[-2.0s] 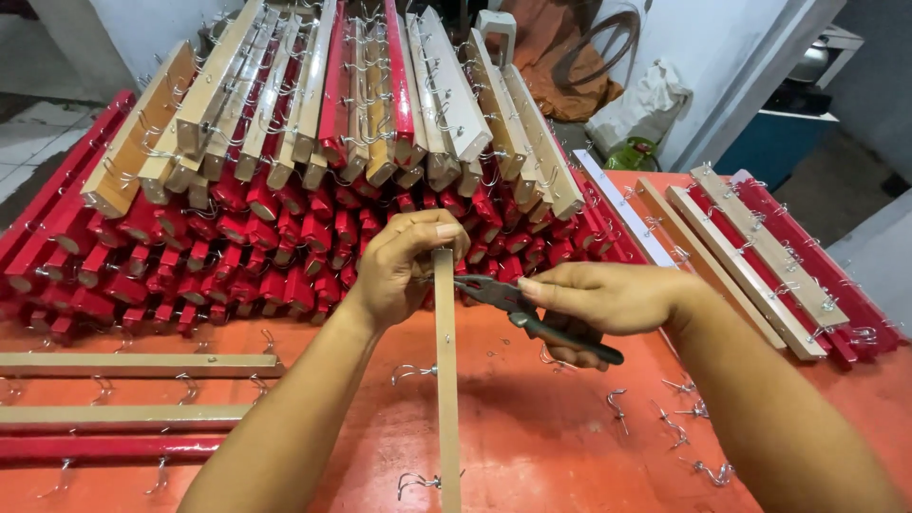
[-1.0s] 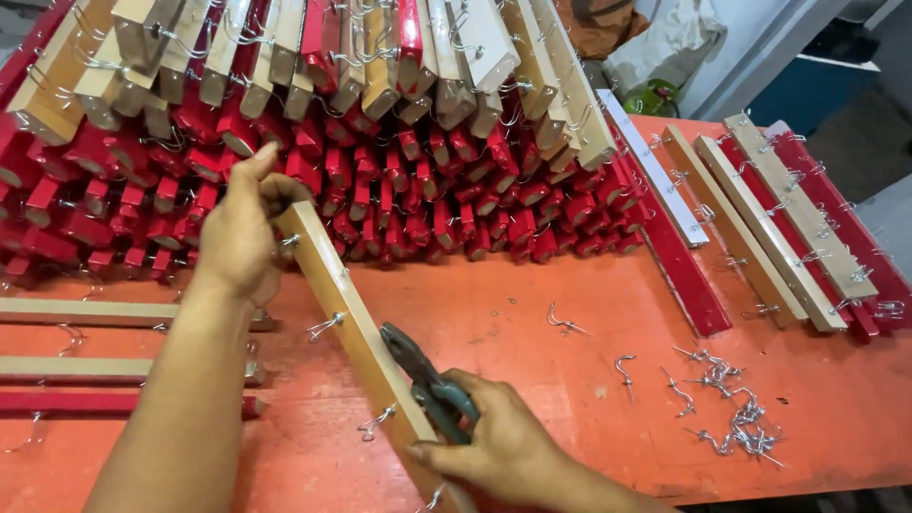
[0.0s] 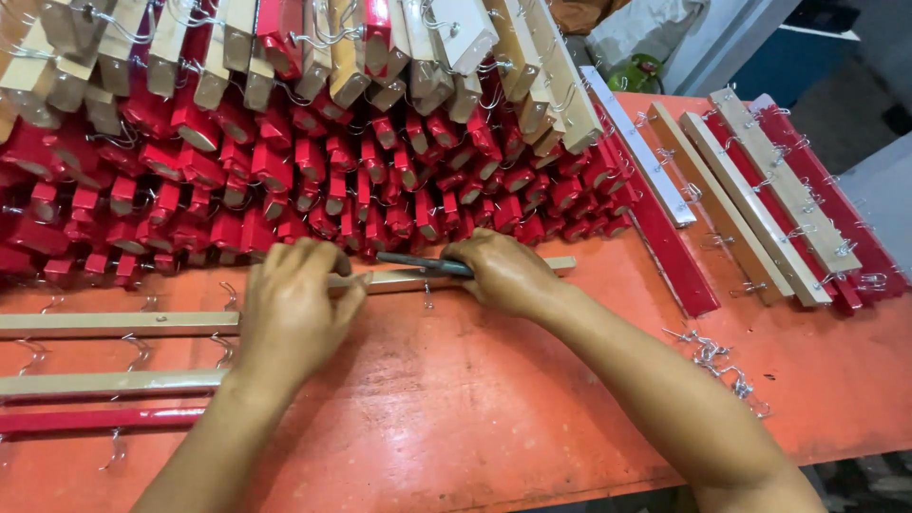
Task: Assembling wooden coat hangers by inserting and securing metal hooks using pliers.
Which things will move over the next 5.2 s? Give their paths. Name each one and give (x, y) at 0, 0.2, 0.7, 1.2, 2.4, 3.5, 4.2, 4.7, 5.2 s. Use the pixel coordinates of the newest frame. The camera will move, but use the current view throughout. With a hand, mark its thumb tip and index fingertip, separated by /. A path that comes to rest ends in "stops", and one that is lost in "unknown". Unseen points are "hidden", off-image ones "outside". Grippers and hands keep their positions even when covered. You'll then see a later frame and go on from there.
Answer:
pliers with dark teal handles: (442, 266) (438, 259) (508, 274) (475, 351) (492, 386) hidden (521, 401) stops
pale wooden hanger bar with hooks: (413, 279) (413, 271) (422, 261) (407, 268) stops
yellow-brown wooden hanger bar with hooks: (718, 201) (718, 201) (718, 201) (718, 201) (718, 201) (719, 188) (764, 191) (627, 170) (566, 168)
left hand: (357, 290)/(341, 276) (399, 307)/(386, 287) (435, 315)/(428, 298) (431, 293)/(432, 281) (515, 301)/(513, 299) (744, 259)/(729, 225) (712, 216)/(698, 209) (626, 191)/(648, 197) (607, 216)/(573, 193)
right hand: (456, 288)/(446, 262) (453, 280)/(444, 253) (516, 288)/(515, 267) (528, 355)/(502, 315) (552, 376)/(541, 361) (738, 240)/(748, 236) (797, 250)/(773, 254) (631, 288)/(617, 276) (597, 342)/(597, 360)

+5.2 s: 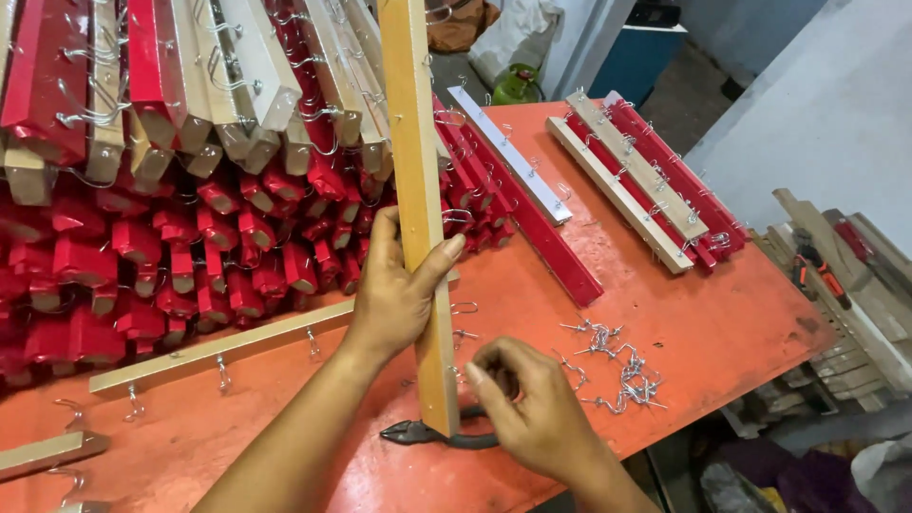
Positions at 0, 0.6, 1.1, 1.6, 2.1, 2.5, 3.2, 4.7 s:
yellow-brown wooden hanger bar with hooks: (418, 200) (417, 166) (402, 166) (361, 179) (372, 180) (390, 188) (349, 179) (318, 190)
left hand: (457, 243)/(426, 224) (463, 261)/(410, 231) (454, 251)/(404, 231) (419, 232)/(363, 212) (428, 237)/(372, 223) (439, 250)/(378, 227) (410, 233)/(349, 221) (381, 217)/(325, 211)
right hand: (472, 368)/(479, 384) (454, 359)/(469, 392) (449, 377)/(454, 373) (462, 356)/(451, 338) (443, 374)/(440, 366) (434, 353)/(446, 380) (428, 356)/(438, 378) (424, 372)/(418, 357)

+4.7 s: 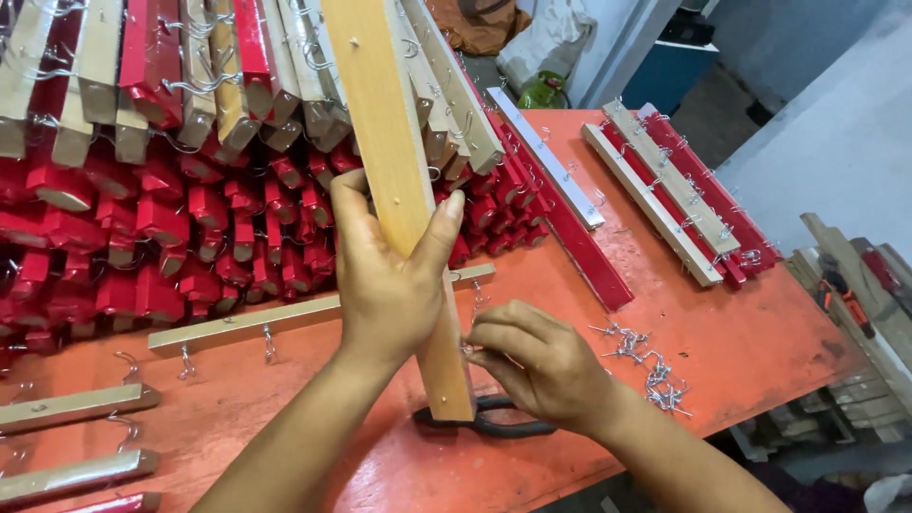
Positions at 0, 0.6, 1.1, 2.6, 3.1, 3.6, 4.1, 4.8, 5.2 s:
yellow-brown wooden hanger bar with hooks: (390, 171) (381, 174) (394, 173) (422, 378) (414, 374) (410, 392) (407, 369) (405, 382) (394, 376)
left hand: (453, 200)/(398, 191) (446, 201)/(377, 188) (457, 205)/(394, 196) (449, 422)/(408, 412) (443, 424)/(409, 394) (437, 441)/(418, 415) (433, 424)/(394, 393) (432, 434)/(393, 409) (420, 428)/(384, 392)
right hand: (474, 354)/(469, 339) (464, 321)/(470, 343) (471, 339)/(480, 348) (482, 275)/(496, 265) (482, 261)/(488, 293) (487, 296)/(489, 281) (469, 262)/(484, 289) (475, 275)/(479, 287) (484, 276)/(480, 298)

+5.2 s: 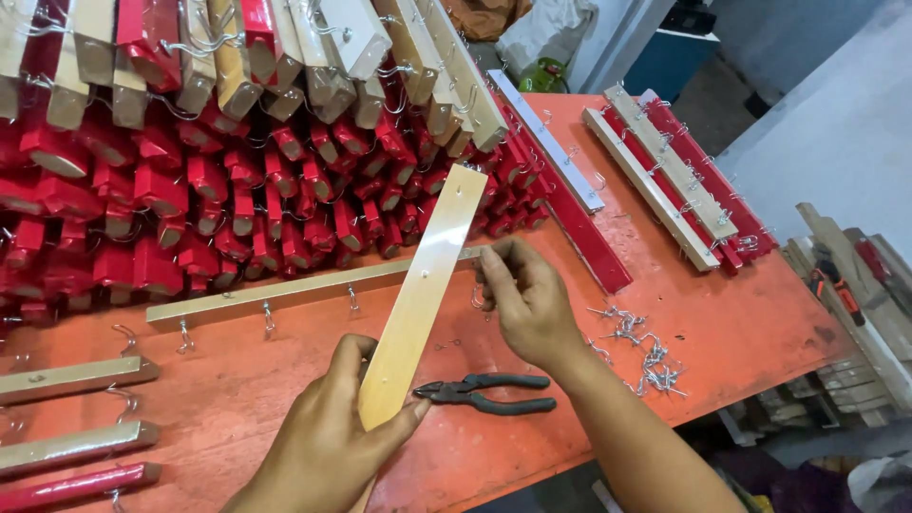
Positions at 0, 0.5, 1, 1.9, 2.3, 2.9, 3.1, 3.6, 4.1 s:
yellow-brown wooden hanger bar with hooks: (396, 353) (406, 352) (390, 345) (420, 408) (365, 459) (285, 510) outside outside (258, 504)
left hand: (422, 405)/(386, 369) (431, 401)/(391, 367) (404, 386)/(405, 363) (363, 377)/(407, 394) (265, 327)/(353, 308) (217, 451)/(260, 345) (223, 503)/(238, 371) (313, 432)/(297, 344) (271, 406)/(250, 347)
right hand: (488, 254)/(483, 276) (482, 247)/(476, 270) (516, 234)/(498, 256) (420, 345)/(437, 372) (317, 469)/(342, 391) outside/(286, 497) outside outside (462, 415)/(463, 363)

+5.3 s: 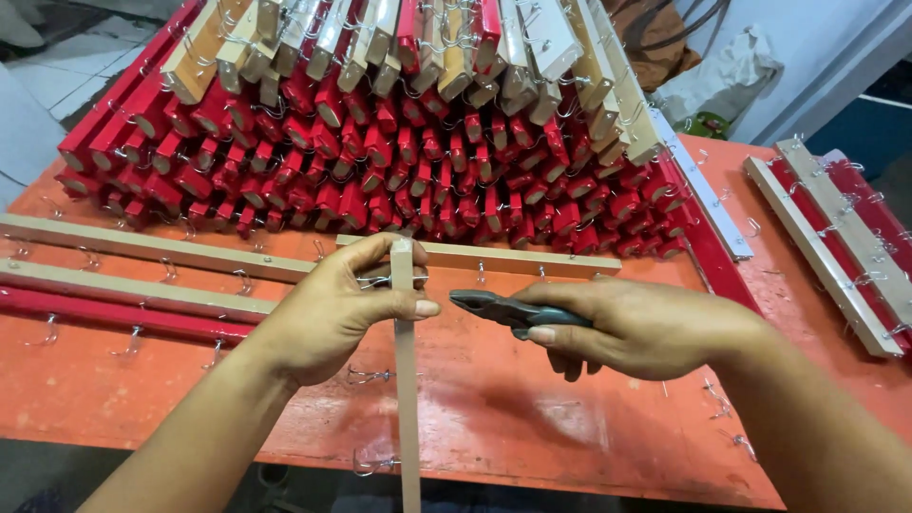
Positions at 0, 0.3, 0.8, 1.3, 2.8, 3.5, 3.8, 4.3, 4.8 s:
pliers with dark teal handles: (519, 313) (493, 299) (481, 305) (464, 337) (547, 366) (525, 375) (547, 363) (566, 368) (517, 399)
yellow-brown wooden hanger bar with hooks: (406, 376) (398, 370) (398, 366) (416, 362) (516, 358) (495, 367) (469, 359) (480, 356) (470, 348)
left hand: (433, 307)/(428, 267) (427, 306)/(421, 265) (423, 299)/(418, 258) (450, 256)/(444, 234) (528, 360)/(543, 307) (521, 375)/(517, 337) (497, 370)/(480, 339) (509, 370)/(494, 333) (499, 354)/(483, 321)
right hand: (540, 333)/(509, 323) (507, 313)/(473, 301) (472, 286)/(505, 333) (463, 341)/(429, 349) (503, 417)/(505, 378) (480, 434)/(494, 403) (551, 392)/(547, 404) (583, 381)/(575, 402) (530, 381)/(526, 456)

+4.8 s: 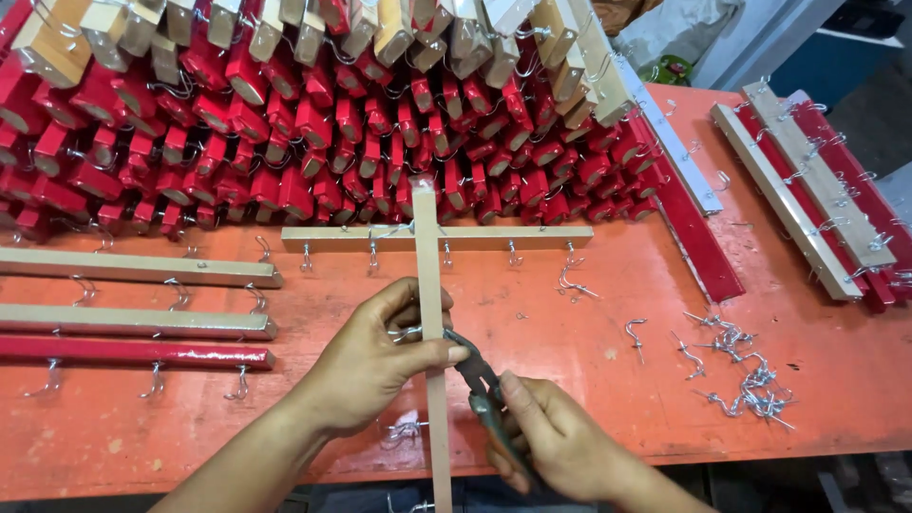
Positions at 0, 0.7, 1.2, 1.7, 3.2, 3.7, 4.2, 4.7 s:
pliers with dark teal handles: (487, 399) (526, 318) (556, 267) (561, 268) (533, 266) (596, 297) (576, 276) (547, 296)
yellow-brown wooden hanger bar with hooks: (433, 348) (512, 201) (559, 152) (567, 152) (483, 158) (517, 157) (497, 140) (501, 123)
left hand: (465, 351)/(446, 315) (572, 176)/(530, 100) (461, 230)/(488, 253) (471, 231)/(496, 248) (536, 291)/(522, 249) (545, 288)/(530, 251) (531, 271)/(518, 225) (532, 235)/(519, 192)
right hand: (500, 377)/(501, 454) (480, 381)/(481, 326) (499, 316)/(520, 296) (502, 314)/(526, 302) (514, 313)/(509, 290) (616, 326)/(590, 294) (596, 279)/(626, 319) (547, 302)/(519, 309)

